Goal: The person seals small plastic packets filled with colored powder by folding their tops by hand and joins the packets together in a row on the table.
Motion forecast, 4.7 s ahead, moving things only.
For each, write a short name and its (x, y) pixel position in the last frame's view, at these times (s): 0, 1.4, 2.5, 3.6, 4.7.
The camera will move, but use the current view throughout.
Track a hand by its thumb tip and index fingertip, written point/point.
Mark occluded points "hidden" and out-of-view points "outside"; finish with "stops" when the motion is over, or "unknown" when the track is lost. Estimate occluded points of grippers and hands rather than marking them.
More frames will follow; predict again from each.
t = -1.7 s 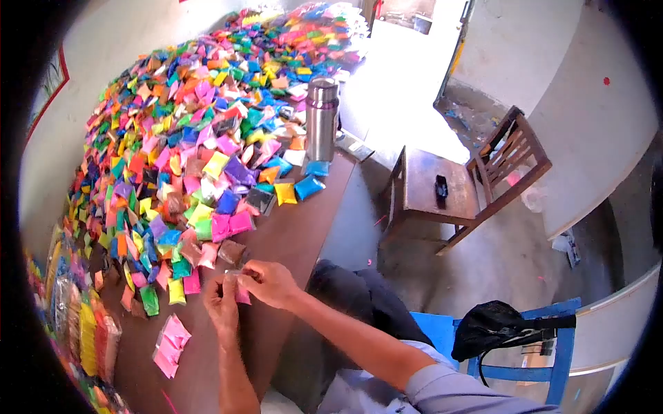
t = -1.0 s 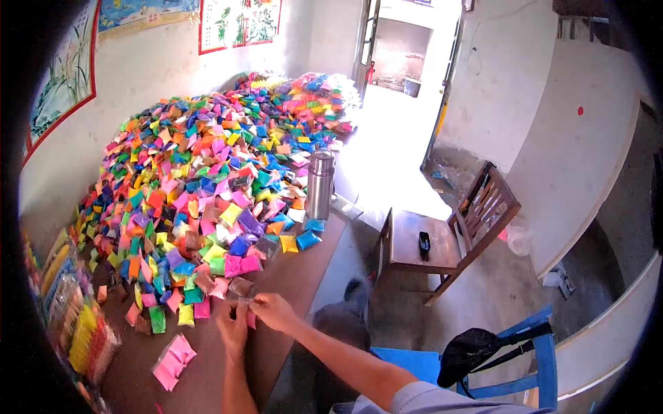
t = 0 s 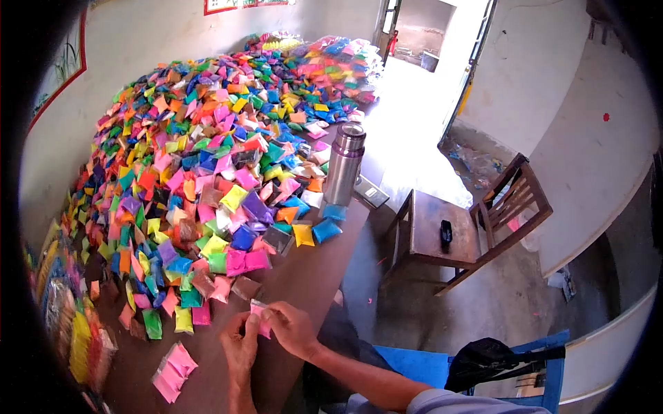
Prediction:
light pink powder packet: (261, 319) (263, 310) (263, 308) (263, 319) (318, 336)
left hand: (254, 315)/(256, 317) (262, 319)/(259, 314) (258, 317)/(255, 310) (255, 316)/(256, 312) (293, 302)/(289, 293)
right hand: (266, 312)/(267, 307) (270, 310)/(271, 300) (271, 311)/(272, 300) (268, 316)/(267, 308) (329, 330)/(326, 326)

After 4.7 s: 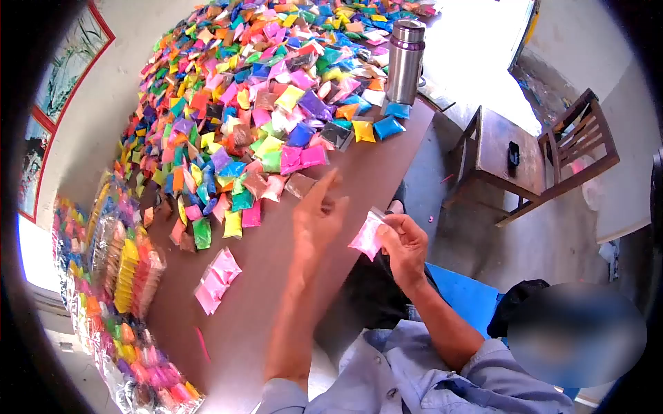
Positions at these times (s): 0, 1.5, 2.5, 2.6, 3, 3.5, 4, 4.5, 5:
light pink powder packet: (369, 235) (340, 277) (346, 270) (342, 271) (347, 269) (348, 262) (370, 235) (359, 241) (333, 262)
left hand: (345, 194)/(342, 184) (332, 273)/(335, 278) (338, 272)/(338, 272) (335, 272)/(335, 272) (336, 270)/(334, 268) (327, 269)/(336, 274) (351, 275)/(352, 277) (296, 304)/(289, 294) (207, 343)/(201, 343)
right hand: (381, 229)/(379, 225) (354, 263)/(349, 265) (355, 259)/(351, 265) (352, 260)/(349, 265) (351, 264)/(347, 261) (357, 253)/(353, 254) (385, 232)/(378, 232) (373, 234)/(367, 233) (338, 254)/(341, 239)

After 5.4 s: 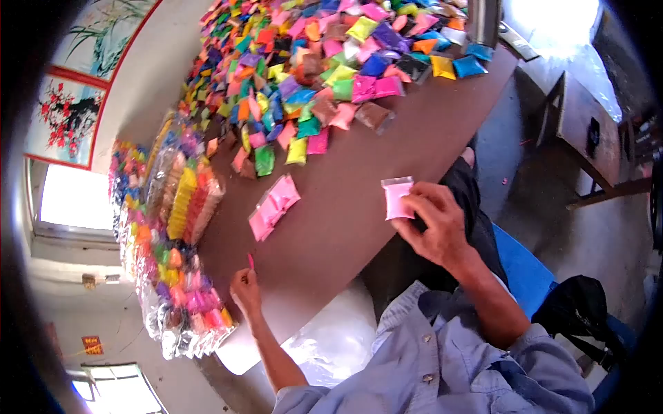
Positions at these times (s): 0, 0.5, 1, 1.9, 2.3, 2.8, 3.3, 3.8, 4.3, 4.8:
thin pink plastic stick: (251, 266) (327, 243) (380, 192) (396, 192) (376, 192) (376, 195) (402, 194) (408, 199) (379, 193) (365, 195)
left hand: (250, 273)/(249, 272) (320, 252)/(317, 247) (372, 199)/(369, 194) (377, 201)/(376, 198) (360, 200)/(356, 199) (364, 203)/(360, 203) (385, 197)/(382, 192) (387, 203)/(385, 198) (363, 201)/(358, 200) (352, 204)/(352, 205)
right hand: (401, 219)/(408, 199) (403, 218)/(398, 207) (406, 223)/(400, 214) (408, 222)/(404, 212) (409, 221)/(404, 213) (407, 222)/(403, 212) (408, 222)/(404, 211) (408, 220)/(405, 211) (406, 223)/(405, 208) (401, 208)/(408, 195)

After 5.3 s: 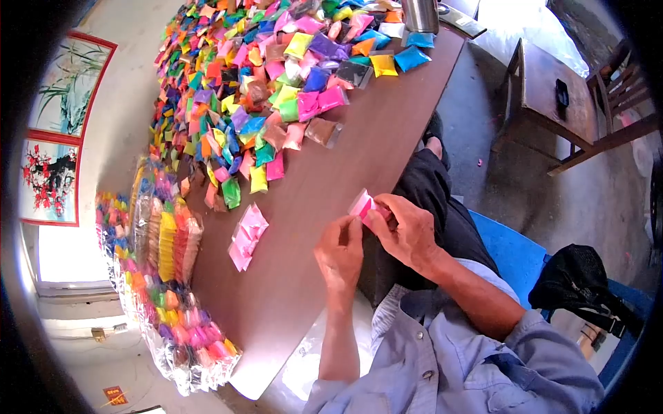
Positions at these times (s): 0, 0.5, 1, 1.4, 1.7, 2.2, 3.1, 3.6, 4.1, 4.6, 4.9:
thin pink plastic stick: (363, 212) (360, 208) (355, 191) (356, 207) (348, 203) (342, 209) (364, 200) (364, 204) (360, 210) (363, 217) (342, 211)
left hand: (356, 220)/(351, 220) (351, 214)/(348, 214) (347, 194)/(342, 193) (348, 212)/(343, 213) (341, 211)/(337, 213) (337, 216)/(334, 218) (354, 204)/(349, 201) (356, 209)/(351, 208) (351, 217)/(347, 216) (353, 228)/(351, 228) (336, 220)/(333, 222)
right hand: (375, 212)/(380, 202) (375, 211)/(383, 200) (377, 214)/(377, 201) (373, 214)/(375, 204) (374, 215)/(377, 205) (374, 214)/(376, 205) (376, 211)/(385, 204) (378, 211)/(378, 201) (378, 217)/(379, 206) (376, 223)/(378, 207) (370, 225)/(376, 207)

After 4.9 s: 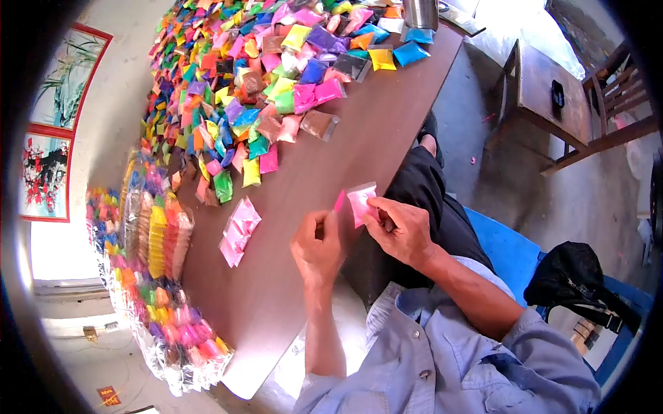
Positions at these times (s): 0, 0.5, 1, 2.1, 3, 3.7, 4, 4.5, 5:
light pink powder packet: (363, 204) (359, 203) (355, 205) (315, 233) (250, 273) stops
thin pink plastic stick: (338, 205) (351, 216) (340, 215) (226, 291) (224, 290) (204, 249) (204, 241) stops
left hand: (332, 214)/(329, 216) (344, 226)/(342, 227) (335, 226)/(333, 228) (228, 297)/(232, 299) (224, 297)/(228, 298) (203, 255)/(205, 257) (203, 248)/(205, 250) (206, 248)/(208, 250) (201, 248)/(203, 250)
right hand: (367, 219)/(373, 201) (371, 217)/(365, 203) (366, 213)/(365, 200) (321, 248)/(312, 236) (254, 279)/(238, 270) (239, 239)/(234, 232) (193, 133)/(195, 131) (191, 120)/(200, 112) (193, 84)/(197, 82)

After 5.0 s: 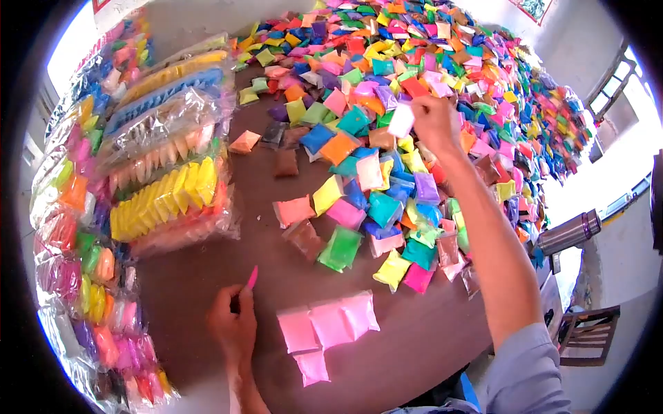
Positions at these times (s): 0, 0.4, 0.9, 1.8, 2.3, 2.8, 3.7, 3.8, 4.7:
thin pink plastic stick: (252, 280) (252, 281) (233, 283) hidden hidden hidden hidden hidden hidden
light pink powder packet: (401, 119) (444, 262) (453, 338) (453, 336) (461, 329) (460, 336) (473, 322) (470, 321) (465, 330)
left hand: (244, 289)/(239, 289) (246, 289)/(241, 289) (226, 291)/(229, 292) (456, 332)/(446, 329) (467, 324)/(457, 327) (467, 325)/(459, 324) (472, 335)/(460, 334) (471, 334)/(461, 332) (471, 333)/(466, 329)
right hand: (414, 104)/(413, 104) (462, 246)/(457, 246) (469, 323)/(462, 322) (465, 325)/(465, 318) (467, 323)/(459, 325) (469, 326)/(462, 325) (485, 321)/(471, 321) (481, 322)/(466, 326) (479, 323)/(466, 325)

